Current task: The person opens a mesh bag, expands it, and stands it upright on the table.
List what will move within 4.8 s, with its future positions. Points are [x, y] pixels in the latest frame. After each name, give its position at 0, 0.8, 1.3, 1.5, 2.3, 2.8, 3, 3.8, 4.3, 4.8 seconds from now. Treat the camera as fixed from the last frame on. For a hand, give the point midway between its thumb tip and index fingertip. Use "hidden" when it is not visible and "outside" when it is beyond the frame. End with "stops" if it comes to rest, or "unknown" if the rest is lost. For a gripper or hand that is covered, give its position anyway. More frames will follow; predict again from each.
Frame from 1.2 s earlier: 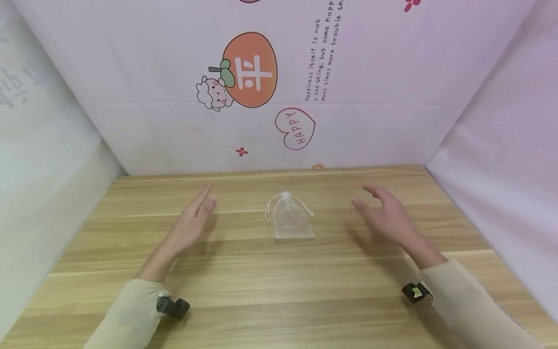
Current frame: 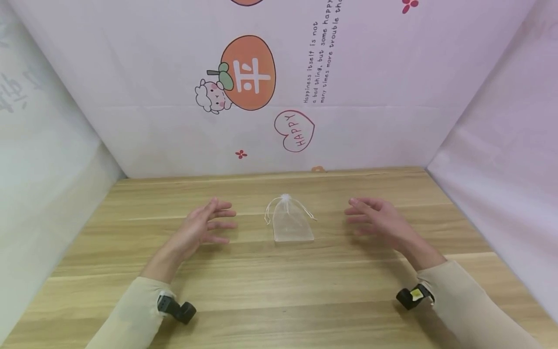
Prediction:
left hand: [232, 202] [248, 207] [266, 206] [271, 206] [281, 205] [286, 209] [285, 211] [280, 206] [278, 201] [282, 203]
right hand: [356, 201] [343, 209] [329, 206] [325, 205] [310, 206] [305, 208] [304, 209] [306, 206] [298, 203] [295, 204]

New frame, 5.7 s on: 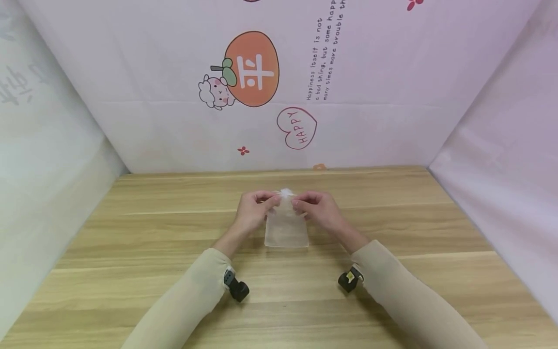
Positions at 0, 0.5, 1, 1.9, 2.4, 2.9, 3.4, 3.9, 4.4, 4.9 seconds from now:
left hand: [286, 197] [285, 197] [282, 196] [278, 193] [276, 190] [278, 192] [281, 196] [282, 193] [281, 191] [280, 188]
right hand: [298, 203] [302, 202] [305, 202] [305, 199] [302, 198] [295, 197] [295, 199] [298, 196] [300, 196] [302, 191]

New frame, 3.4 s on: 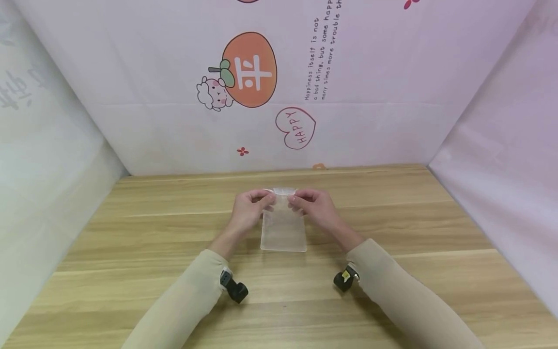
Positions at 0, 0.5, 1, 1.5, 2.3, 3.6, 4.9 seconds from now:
white mesh drawstring bag: [283, 221] [284, 218] [284, 218] [286, 214] [289, 218] [293, 216] [295, 224]
left hand: [281, 196] [281, 193] [280, 191] [279, 188] [283, 192] [267, 184] [286, 202]
right hand: [295, 199] [297, 196] [300, 195] [301, 191] [299, 193] [304, 191] [301, 195]

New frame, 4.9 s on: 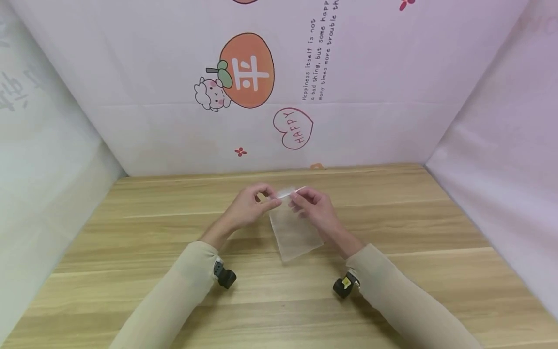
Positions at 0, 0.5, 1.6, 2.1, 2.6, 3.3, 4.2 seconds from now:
white mesh drawstring bag: [293, 224] [292, 223] [279, 229] [277, 229] [275, 228] [278, 228] [279, 231]
left hand: [284, 202] [285, 202] [276, 202] [272, 202] stops
right hand: [298, 195] [298, 185] [294, 198] [292, 199] [288, 206] [294, 203] [298, 205]

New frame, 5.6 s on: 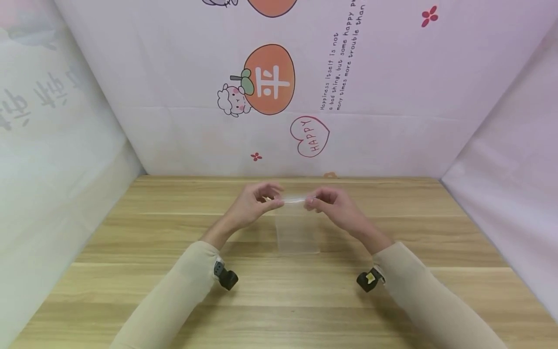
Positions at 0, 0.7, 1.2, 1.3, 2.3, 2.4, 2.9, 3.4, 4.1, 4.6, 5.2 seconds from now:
white mesh drawstring bag: [296, 226] [294, 224] [294, 224] [294, 224] [295, 217] [294, 218] [295, 219] [294, 216] [297, 210] [298, 216] [298, 216]
left hand: [289, 197] [286, 192] [285, 192] [284, 192] [287, 200] [286, 200] [287, 200] [286, 197] [289, 210] stops
right hand: [312, 202] [314, 196] [316, 195] [316, 195] [313, 200] [314, 200] [316, 203] [312, 213] [315, 206] [315, 206] [325, 205]

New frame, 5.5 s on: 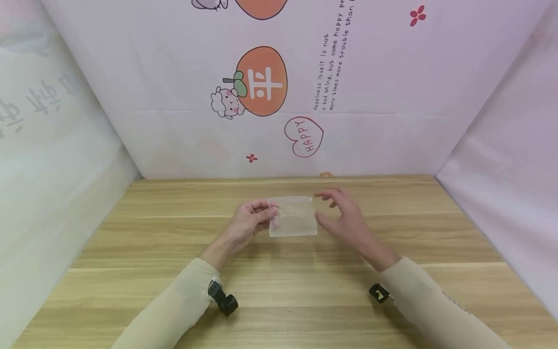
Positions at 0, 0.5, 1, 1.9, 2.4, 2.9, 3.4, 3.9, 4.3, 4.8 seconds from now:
left hand: [283, 209] [283, 209] [277, 212] [284, 195] [285, 199] stops
right hand: [321, 205] [309, 216] [310, 206] [309, 205] [307, 203] [310, 194] stops

